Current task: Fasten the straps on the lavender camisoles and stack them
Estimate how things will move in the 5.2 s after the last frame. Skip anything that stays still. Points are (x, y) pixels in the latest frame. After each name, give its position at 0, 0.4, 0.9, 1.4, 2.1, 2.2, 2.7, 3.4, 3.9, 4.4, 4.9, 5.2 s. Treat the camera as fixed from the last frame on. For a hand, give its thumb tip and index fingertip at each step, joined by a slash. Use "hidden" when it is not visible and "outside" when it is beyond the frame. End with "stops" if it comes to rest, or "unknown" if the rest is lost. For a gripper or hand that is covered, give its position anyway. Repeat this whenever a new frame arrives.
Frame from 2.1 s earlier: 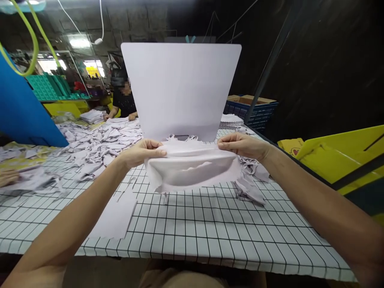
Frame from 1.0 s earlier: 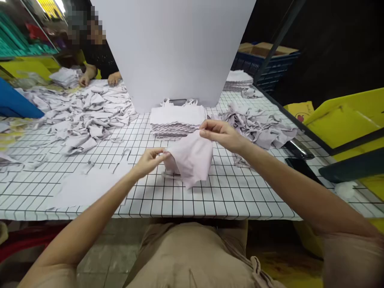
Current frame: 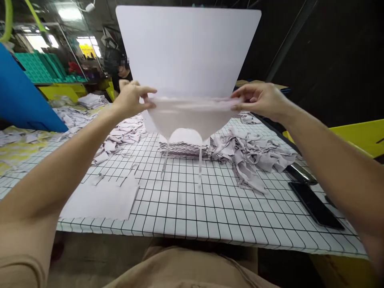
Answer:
lavender camisole: (191, 116) (192, 169) (189, 196) (189, 196) (197, 204) (197, 206) (195, 200) (188, 201) (188, 201) (190, 205) stops
left hand: (155, 93)/(150, 97) (162, 161)/(162, 164) (191, 209)/(197, 210) (219, 209)/(222, 214) (181, 196)/(179, 183) (182, 199)/(178, 184) (180, 196)/(179, 183) (174, 178)/(173, 181) (177, 193)/(172, 188) (184, 192)/(182, 194) stops
right hand: (229, 109)/(231, 103) (226, 168)/(227, 171) (234, 182)/(235, 207) (236, 180)/(232, 205) (172, 166)/(171, 164) (171, 165)/(169, 163) (172, 143)/(174, 148) (172, 178)/(167, 178) (177, 174)/(178, 177) (183, 182)/(183, 185) (182, 187)/(183, 190) (184, 187)/(184, 192)

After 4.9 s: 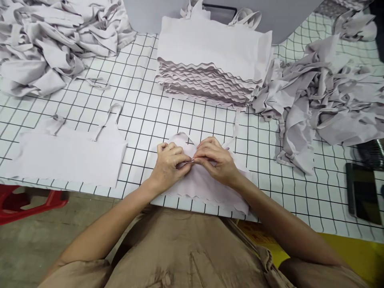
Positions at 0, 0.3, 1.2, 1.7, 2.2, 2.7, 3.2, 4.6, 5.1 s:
lavender camisole: (200, 183) (199, 184) (198, 183) (198, 182) (198, 182) (198, 182) (198, 182) (199, 181) (201, 174)
left hand: (191, 160)/(190, 164) (190, 160)/(189, 166) (190, 160)/(190, 166) (189, 159)/(190, 166) (190, 158)/(189, 166) (190, 158)/(189, 165) (189, 158)/(189, 165) (178, 174)/(185, 151) (202, 146)/(220, 134)
right hand: (193, 158)/(193, 162) (195, 158)/(194, 164) (194, 157)/(193, 162) (195, 157)/(194, 162) (194, 156)/(194, 161) (194, 156)/(192, 162) (194, 155)/(193, 161) (197, 171)/(193, 142) (235, 123)/(242, 122)

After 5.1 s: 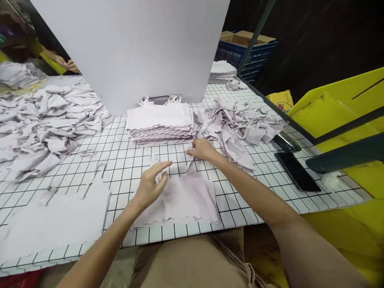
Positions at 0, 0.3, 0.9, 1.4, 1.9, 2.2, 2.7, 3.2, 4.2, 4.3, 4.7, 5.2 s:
lavender camisole: (179, 198) (183, 198) (177, 205) (178, 210) (176, 207) (177, 205) (176, 205) (174, 198) (181, 199) (180, 201) (180, 199) (178, 202)
left hand: (164, 173)/(172, 162) (182, 183)/(187, 173) (196, 175)/(205, 179) (199, 173)/(205, 174) (197, 170)/(203, 170) (193, 168)/(201, 170) (177, 161)/(198, 163) (216, 211)/(218, 178) (188, 159)/(187, 162) (189, 160)/(188, 162) (193, 169)/(192, 169) (189, 187)/(187, 182)
right hand: (189, 152)/(193, 150) (194, 129)/(198, 127) (219, 191)/(211, 180) (198, 200)/(201, 199) (194, 198)/(198, 192) (199, 226)/(199, 229) (192, 184)/(190, 189) (195, 169)/(195, 173) (197, 143)/(190, 144) (195, 153)/(186, 149) (192, 164)/(191, 166) (195, 177)/(194, 181)

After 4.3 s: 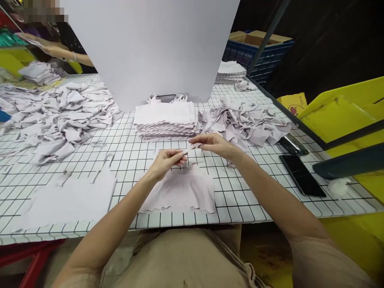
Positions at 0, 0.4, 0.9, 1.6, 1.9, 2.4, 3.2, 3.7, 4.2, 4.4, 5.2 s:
left hand: (189, 153)/(188, 156) (193, 162)/(192, 163) (189, 181)/(187, 176) (191, 180)/(192, 181) (191, 180)/(194, 182) (190, 181)/(194, 184) (189, 181)/(193, 185) (191, 180)/(190, 181) (172, 174)/(167, 165) (152, 200)/(161, 186) (156, 195)/(149, 175)
right hand: (196, 148)/(188, 143) (193, 158)/(191, 159) (194, 171)/(193, 175) (195, 174)/(194, 179) (195, 176)/(194, 180) (195, 177)/(193, 180) (195, 177)/(193, 181) (192, 171)/(198, 173) (198, 150)/(196, 150) (203, 193)/(198, 177) (197, 215)/(201, 186)

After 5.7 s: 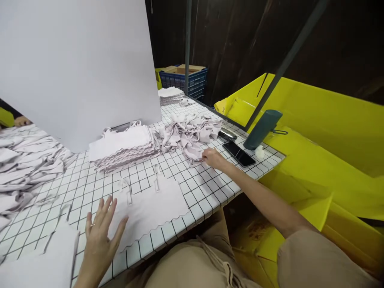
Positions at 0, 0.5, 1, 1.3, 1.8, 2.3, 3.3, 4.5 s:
lavender camisole: (193, 150) (198, 106) (162, 126) (132, 136) (111, 162) (85, 170) (120, 177) (116, 155)
left hand: (122, 221)/(115, 201) (158, 168)/(160, 158) (134, 141)/(142, 150) (61, 138)/(78, 142) (72, 121)/(77, 134) (53, 129)/(58, 129) (93, 172)/(94, 167) (65, 148)/(84, 159)
right hand: (202, 156)/(204, 157) (200, 66)/(205, 73) (164, 41)/(157, 33) (160, 79)/(153, 78) (95, 145)/(106, 143) (85, 164)/(95, 164) (85, 153)/(95, 161) (82, 134)/(92, 137)

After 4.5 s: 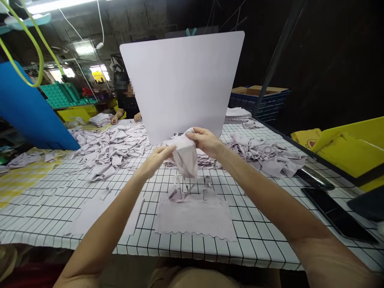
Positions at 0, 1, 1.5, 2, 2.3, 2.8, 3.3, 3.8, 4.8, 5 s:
lavender camisole: (185, 154) (188, 134) (199, 143) (188, 130) (192, 152) (193, 207) (193, 211) stops
left hand: (174, 140)/(177, 150) (164, 125)/(162, 124) (174, 112)/(165, 123) (159, 116)/(153, 115) (164, 149)/(158, 148) (157, 210)/(165, 213) (171, 188)/(175, 188) (177, 196)/(181, 195) (178, 194)/(182, 190) (177, 193)/(179, 186)
right hand: (183, 134)/(184, 137) (221, 101)/(222, 103) (230, 129)/(233, 128) (220, 120)/(225, 119) (220, 152)/(221, 149) (228, 223)/(226, 218) (174, 174)/(178, 176) (175, 161)/(182, 162) (185, 185)/(186, 186) (193, 181)/(201, 183)

